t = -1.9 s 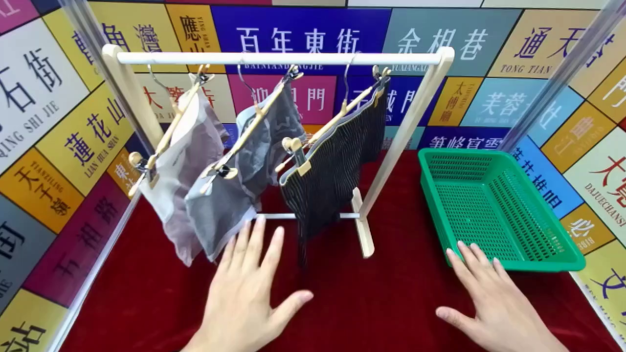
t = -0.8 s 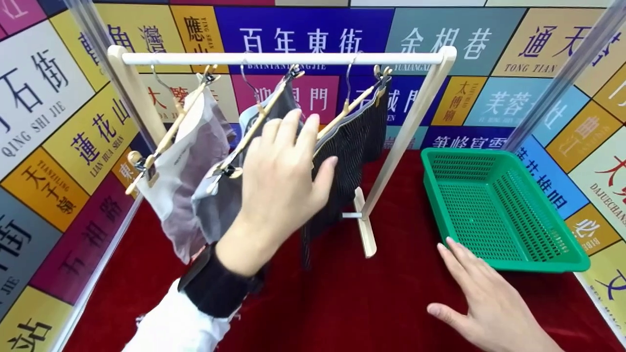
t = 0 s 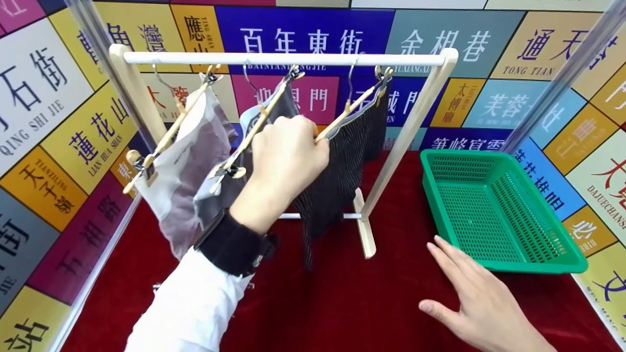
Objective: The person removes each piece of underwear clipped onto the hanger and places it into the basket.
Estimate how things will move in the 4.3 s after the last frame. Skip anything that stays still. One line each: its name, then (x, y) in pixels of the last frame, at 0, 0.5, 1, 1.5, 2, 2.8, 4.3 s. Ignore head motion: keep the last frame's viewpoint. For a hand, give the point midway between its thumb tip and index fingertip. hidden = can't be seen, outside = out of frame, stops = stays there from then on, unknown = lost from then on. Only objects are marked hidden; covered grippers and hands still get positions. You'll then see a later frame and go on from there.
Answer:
black pinstriped boxer briefs: (340, 174) (339, 173) (333, 176) (325, 185) (322, 209) (326, 228) (350, 260)
wooden clip hanger: (343, 115) (341, 114) (334, 113) (324, 123) (327, 150) (335, 179) (362, 215)
left hand: (320, 140) (323, 137) (312, 142) (294, 161) (290, 188) (290, 215) (311, 233)
right hand: (428, 267) (428, 263) (428, 260) (427, 255) (432, 246) (440, 210) (441, 170)

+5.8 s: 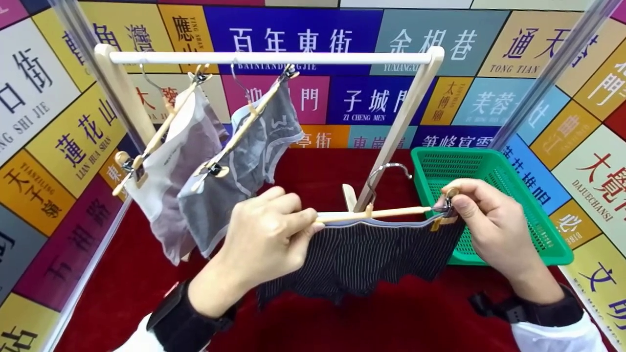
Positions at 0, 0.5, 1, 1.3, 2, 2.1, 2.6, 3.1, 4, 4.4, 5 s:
black pinstriped boxer briefs: (357, 256) (318, 277) (316, 284) (315, 285) (315, 289) (315, 288) (320, 280) (320, 272) (325, 271) (324, 273) (340, 289)
wooden clip hanger: (369, 214) (379, 213) (381, 210) (384, 210) (389, 214) (392, 213) (402, 215) (410, 215) (414, 218) (416, 217) (420, 216)
left hand: (323, 216) (333, 217) (334, 215) (335, 217) (343, 218) (344, 218) (347, 208) (338, 210) (346, 218) (347, 218) (353, 222)
right hand: (452, 191) (458, 188) (456, 178) (437, 187) (401, 206) (400, 208) (411, 210) (419, 211) (422, 215) (423, 215) (428, 213)

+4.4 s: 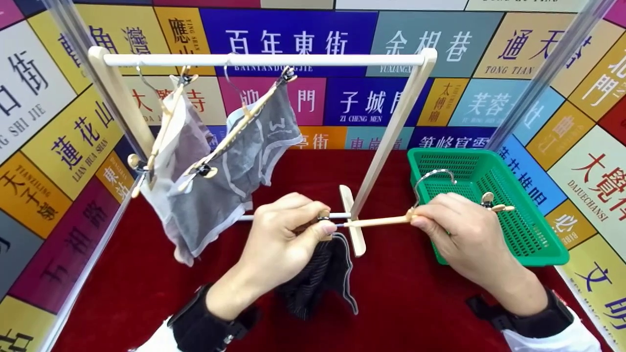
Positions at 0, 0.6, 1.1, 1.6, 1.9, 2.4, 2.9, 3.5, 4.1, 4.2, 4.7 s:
black pinstriped boxer briefs: (317, 274) (332, 289) stops
wooden clip hanger: (409, 218) (413, 217) (409, 217) (398, 213) (378, 198) (340, 169) (321, 122) (324, 113) stops
left hand: (341, 219) (347, 223) (358, 228) (351, 233) (334, 221) (310, 208) (297, 157) (308, 139) stops
right hand: (416, 216) (421, 214) (418, 213) (413, 207) (415, 208) (409, 219) (397, 233) (381, 252) (371, 262) stops

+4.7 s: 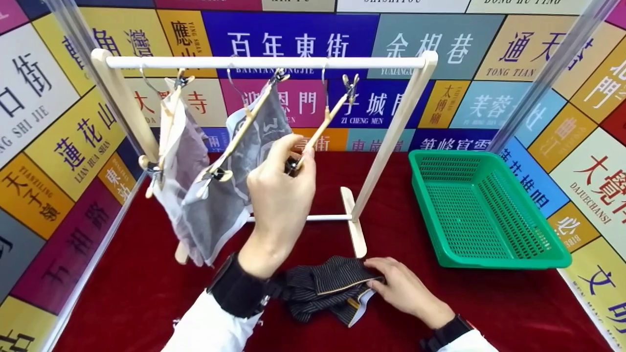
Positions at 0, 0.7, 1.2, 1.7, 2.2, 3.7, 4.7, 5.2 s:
black pinstriped boxer briefs: (329, 288) (332, 290) (346, 288) (348, 281) (351, 286) (357, 283) (349, 267) (355, 262)
left hand: (313, 139) (312, 170) (341, 244) (355, 266) (347, 258) (299, 247) (304, 214) (319, 209)
right hand: (371, 267) (373, 269) (376, 262) (370, 257) (372, 257) (427, 240) (412, 217) (410, 212)

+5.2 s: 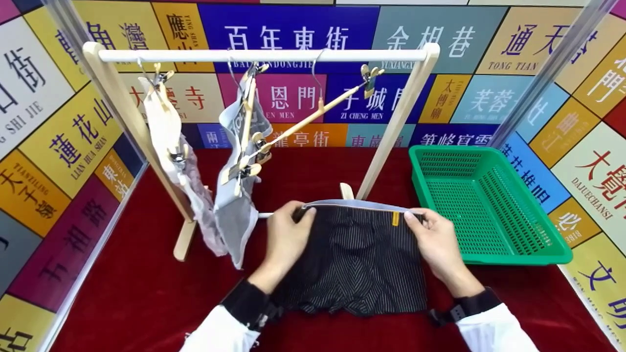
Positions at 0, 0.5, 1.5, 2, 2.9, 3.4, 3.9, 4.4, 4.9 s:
black pinstriped boxer briefs: (354, 260) (359, 267) (363, 269) (365, 267) (373, 284) (374, 281) (408, 253) (455, 217) (484, 217)
left hand: (319, 205) (350, 217) (358, 223) (351, 213) (376, 232) (380, 244) (370, 267) (371, 237) (353, 249)
right hand: (410, 208) (387, 213) (379, 214) (385, 218) (382, 230) (389, 240) (432, 205) (495, 170) (525, 195)

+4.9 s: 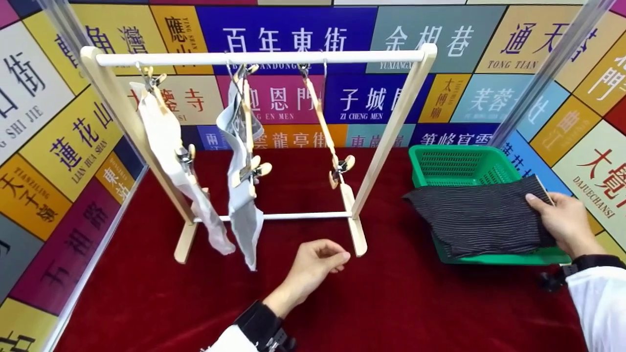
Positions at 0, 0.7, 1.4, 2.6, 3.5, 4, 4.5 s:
black pinstriped boxer briefs: (484, 217) (487, 230) (477, 229) (490, 234) stops
gray briefs: (242, 180) (242, 180) (242, 180) (242, 180) (237, 130) (224, 130) (232, 129)
wooden clip hanger: (247, 120) (247, 120) (247, 120) (247, 120) (238, 113) (228, 111) (225, 108)
left hand: (353, 251) (343, 260) (335, 271) (286, 153) (241, 149) (234, 150) (234, 147)
right hand: (526, 194) (535, 204) (509, 207) (466, 218) (446, 232) (442, 234) (440, 236)

